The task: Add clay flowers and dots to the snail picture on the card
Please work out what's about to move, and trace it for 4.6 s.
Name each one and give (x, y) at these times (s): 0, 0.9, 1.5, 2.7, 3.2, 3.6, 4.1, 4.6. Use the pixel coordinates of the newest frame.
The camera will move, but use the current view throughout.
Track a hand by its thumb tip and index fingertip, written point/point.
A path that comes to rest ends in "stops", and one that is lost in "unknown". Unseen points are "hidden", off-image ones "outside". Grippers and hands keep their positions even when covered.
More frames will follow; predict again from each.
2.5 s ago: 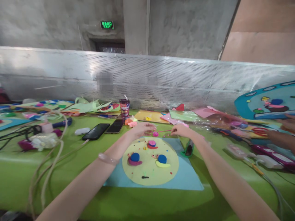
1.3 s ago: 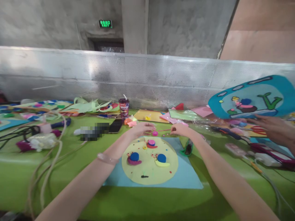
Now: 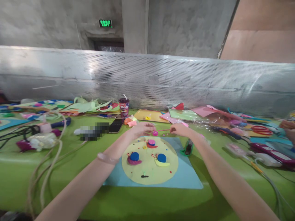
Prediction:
right hand: (170, 133)/(170, 132) (169, 133)/(169, 132) (170, 132)/(170, 131) (154, 128)/(153, 126) (155, 126)/(153, 126) (156, 126)/(155, 127) (156, 126)/(154, 125) (156, 126)/(154, 128)

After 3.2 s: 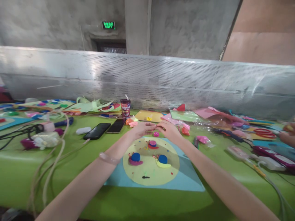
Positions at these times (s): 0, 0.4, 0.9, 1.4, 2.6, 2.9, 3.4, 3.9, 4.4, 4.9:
right hand: (157, 127)/(155, 127) (158, 127)/(157, 127) (157, 127)/(155, 126) (157, 127)/(155, 129) (159, 127)/(157, 127) (158, 127)/(157, 127) (165, 124)/(166, 125) (173, 124)/(171, 125) (175, 132)/(173, 134) (174, 134)/(173, 136)

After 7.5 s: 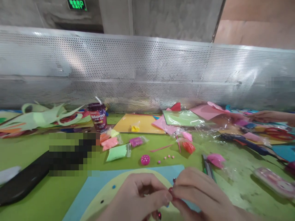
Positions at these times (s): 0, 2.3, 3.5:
left hand: (171, 193)/(164, 202) (172, 190)/(168, 194) (168, 186)/(167, 190)

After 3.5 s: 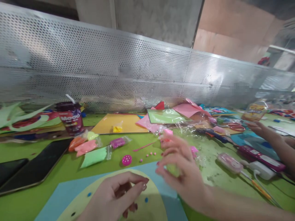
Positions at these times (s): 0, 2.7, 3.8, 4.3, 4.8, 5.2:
tiny pink clay ball: (158, 165) (152, 169) hidden hidden hidden (157, 151)
right hand: (161, 162)/(161, 163) (150, 172)/(153, 170) unknown

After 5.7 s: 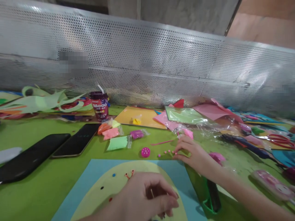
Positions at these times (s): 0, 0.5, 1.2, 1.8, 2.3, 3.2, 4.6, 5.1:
small lump of pink clay: hidden hidden hidden hidden (166, 172) (167, 177) (169, 182) (168, 178)
tiny pink clay ball: (173, 156) (169, 152) (167, 152) (167, 155) stops
left hand: (179, 201)/(175, 200) (179, 204)/(176, 204) (178, 202)/(177, 207) (178, 204)/(176, 206) (165, 169)/(166, 173) (170, 173)/(166, 180) (172, 177)/(165, 184) (172, 177)/(165, 182)
right hand: (172, 154)/(175, 155) (171, 151)/(167, 153) (170, 152)/(166, 154) (168, 155)/(166, 157) (177, 154)/(172, 151) (178, 176)/(172, 177) (175, 182)/(172, 183) (177, 179)/(172, 180)

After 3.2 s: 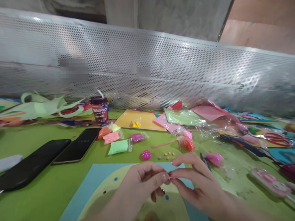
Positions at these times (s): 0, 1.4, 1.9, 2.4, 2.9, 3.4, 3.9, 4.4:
small lump of pink clay: (168, 177) (170, 182) (169, 178) (171, 181) (180, 199) (179, 203) (178, 206) (177, 210)
left hand: (170, 174)/(167, 181) (173, 177)/(166, 185) (173, 177)/(166, 183) (171, 178)/(173, 182) (179, 200)/(177, 202) (181, 205)/(182, 205) (180, 209)/(184, 208) (182, 216)/(184, 211)
right hand: (178, 176)/(172, 178) (176, 182)/(173, 182) (178, 179)/(173, 179) (179, 147)/(177, 148) (172, 158)/(172, 158) (173, 159)/(173, 159) (174, 157)/(168, 158) (179, 146)/(174, 147)

